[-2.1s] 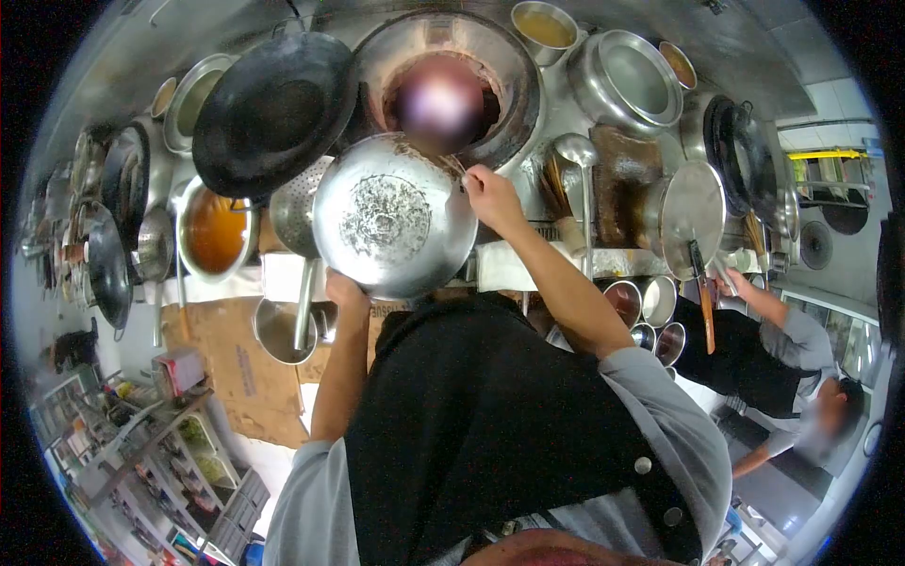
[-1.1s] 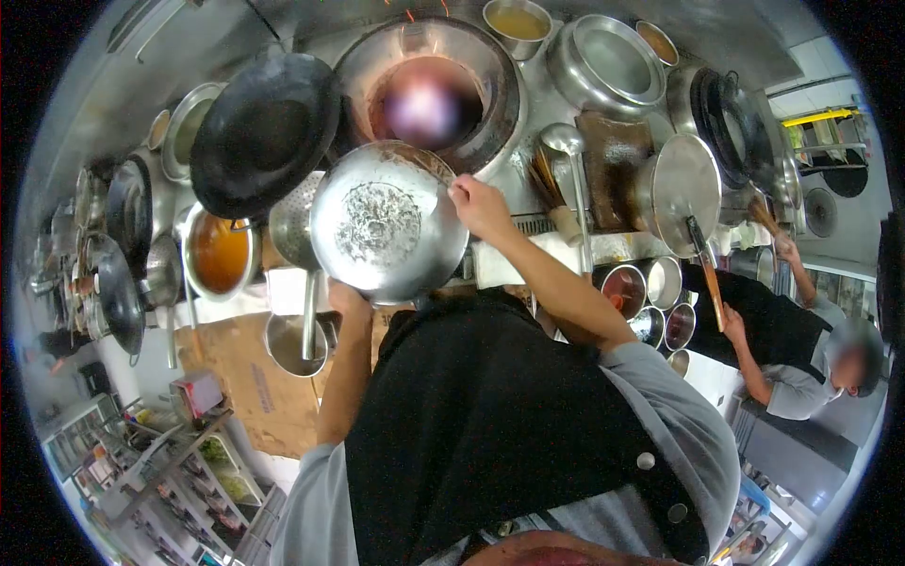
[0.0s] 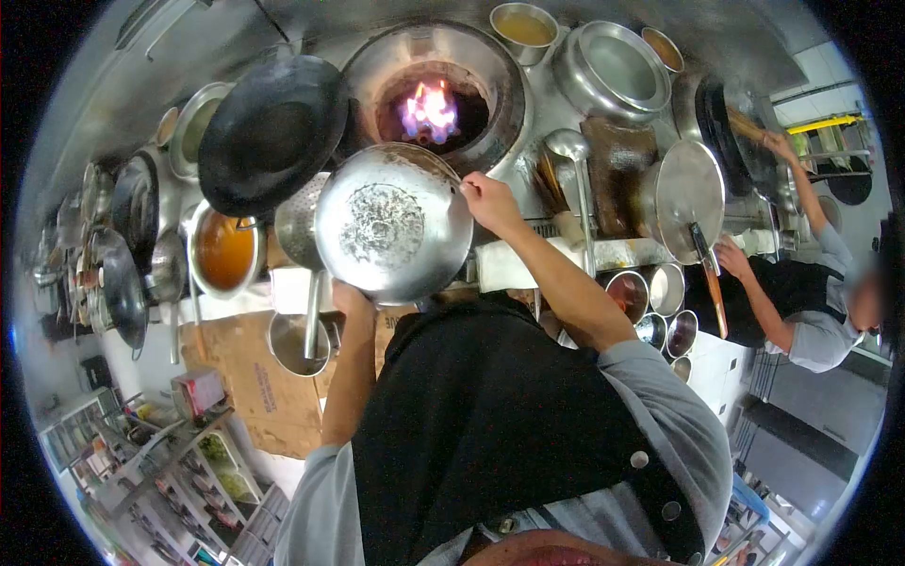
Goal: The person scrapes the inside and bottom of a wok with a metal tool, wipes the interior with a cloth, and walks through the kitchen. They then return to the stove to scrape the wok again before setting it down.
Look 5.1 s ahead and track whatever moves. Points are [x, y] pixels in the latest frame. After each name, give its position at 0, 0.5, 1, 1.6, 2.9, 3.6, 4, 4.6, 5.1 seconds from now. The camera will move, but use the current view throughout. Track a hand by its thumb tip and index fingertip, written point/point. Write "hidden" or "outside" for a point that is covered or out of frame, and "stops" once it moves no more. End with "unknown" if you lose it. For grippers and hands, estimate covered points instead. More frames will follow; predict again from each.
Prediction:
thin metal scraping tool: [450, 177] [444, 176] [446, 182] [467, 184] [432, 171] [443, 169] [438, 169] [427, 168] [438, 169]
right hand: [460, 183]/[462, 184] [460, 187]/[466, 186] [461, 189]/[466, 190] [482, 193]/[490, 193] [445, 178]/[455, 178] [460, 174]/[471, 178] [455, 174]/[468, 175] [443, 172]/[454, 171] [450, 174]/[461, 179]

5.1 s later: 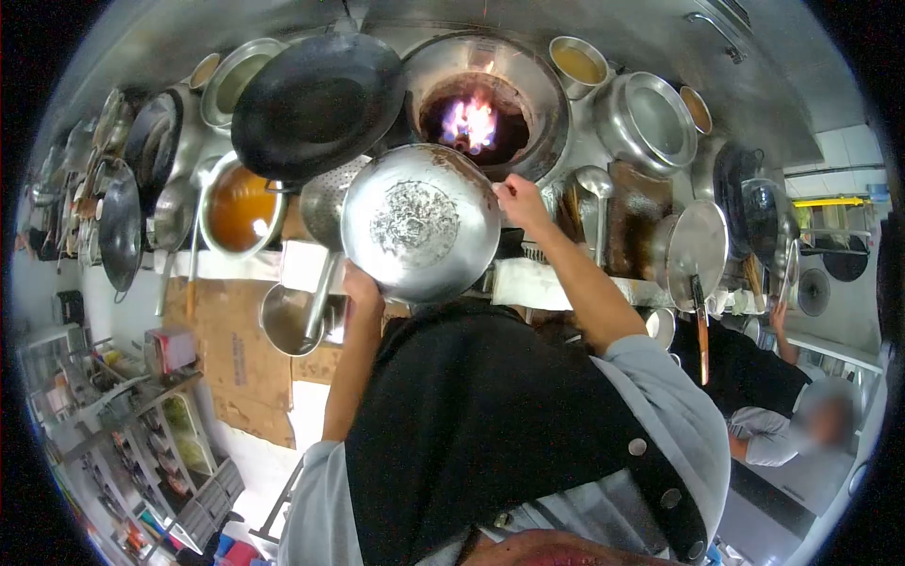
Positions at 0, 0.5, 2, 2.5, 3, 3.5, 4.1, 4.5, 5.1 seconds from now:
thin metal scraping tool: [481, 180] [475, 175] [476, 176] [484, 184] [482, 188] [512, 208] [505, 192] [510, 203] [511, 194]
right hand: [491, 187]/[499, 194] [492, 187]/[501, 190] [491, 183]/[500, 187] [495, 195]/[502, 201] [498, 202]/[504, 206] [526, 225]/[533, 226] [516, 209]/[525, 208] [522, 218]/[530, 219] [523, 204]/[530, 203]

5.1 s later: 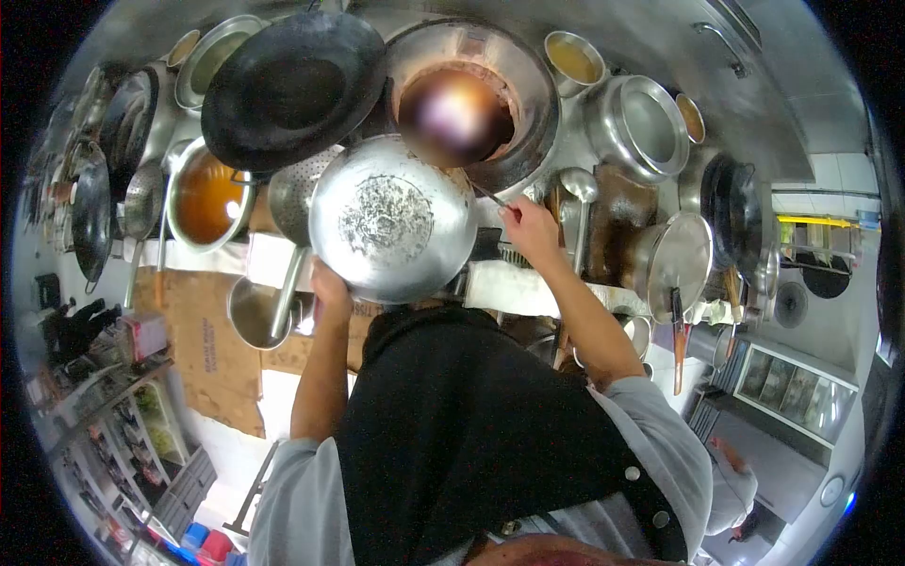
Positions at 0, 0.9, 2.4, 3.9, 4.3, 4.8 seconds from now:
thin metal scraping tool: [489, 197] [477, 188] [468, 198] [468, 194] [456, 190] [460, 193]
left hand: [316, 253]/[328, 251] [310, 258]/[326, 256] [307, 245]/[317, 245] [304, 239]/[315, 240] [304, 239]/[314, 241] [303, 254]/[320, 244]
right hand: [501, 208]/[509, 207] [488, 203]/[496, 201] [477, 203]/[487, 208] stops

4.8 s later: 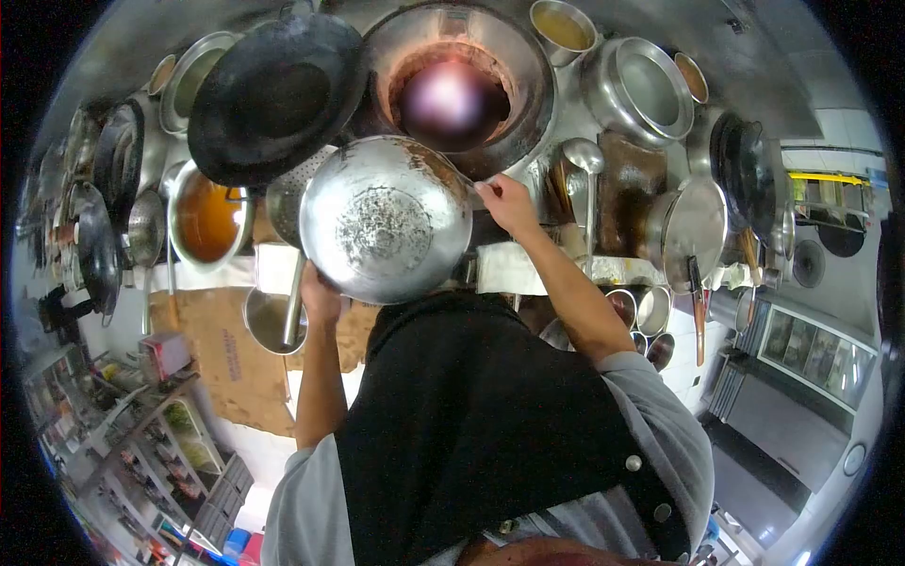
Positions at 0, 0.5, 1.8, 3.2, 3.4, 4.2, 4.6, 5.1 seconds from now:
thin metal scraping tool: [462, 178] [457, 180] [445, 180] [452, 188] [442, 187] [438, 182] stops
right hand: [475, 185]/[487, 192] [465, 188]/[478, 195] [458, 192]/[469, 197] [469, 201]/[480, 205] [463, 199]/[476, 203] [451, 192]/[463, 196] [457, 185]/[472, 190] [458, 185]/[474, 189]

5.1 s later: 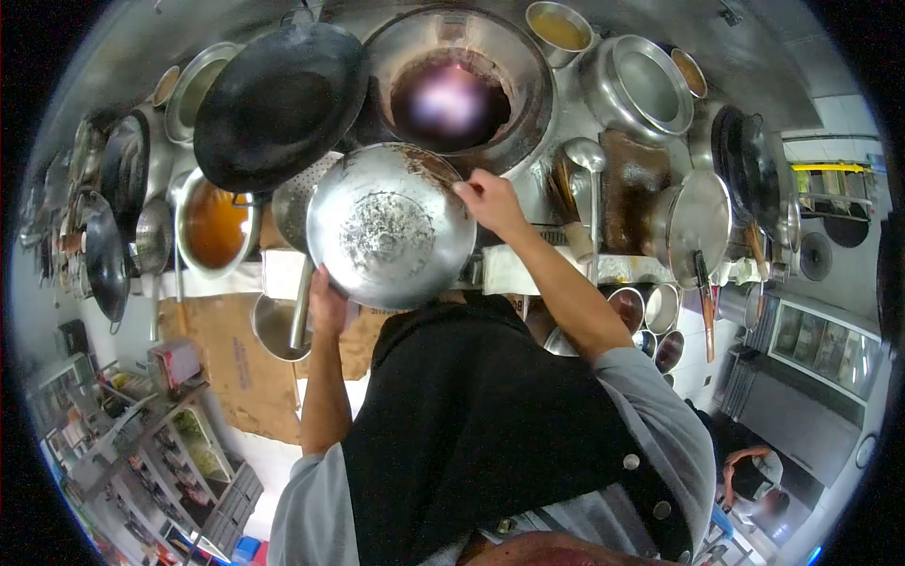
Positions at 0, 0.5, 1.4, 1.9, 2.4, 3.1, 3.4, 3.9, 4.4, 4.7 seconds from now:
shiny steel wok: [390, 225] [391, 224] [390, 224] [391, 224] [391, 225] [391, 222] [393, 224] [411, 247] [413, 239] [412, 221]
thin metal scraping tool: [441, 178] [450, 179] [440, 174] [460, 176] [486, 202] [465, 172] [460, 170] [500, 206] [519, 238] [519, 218]
left hand: [320, 265]/[336, 251] [324, 270]/[333, 252] [322, 275]/[334, 258] [323, 271]/[332, 257] [322, 269]/[333, 257] [322, 269]/[333, 258] [322, 269]/[335, 258] [334, 268]/[344, 258] [331, 256]/[353, 247] [327, 247]/[345, 238]
right hand: [460, 185]/[475, 190] [465, 186]/[482, 192] [453, 189]/[468, 195] [473, 185]/[487, 191] [497, 214]/[510, 216] [482, 186]/[497, 190] [475, 184]/[490, 183] [514, 219]/[522, 221] [534, 258]/[541, 259] [534, 232]/[541, 230]

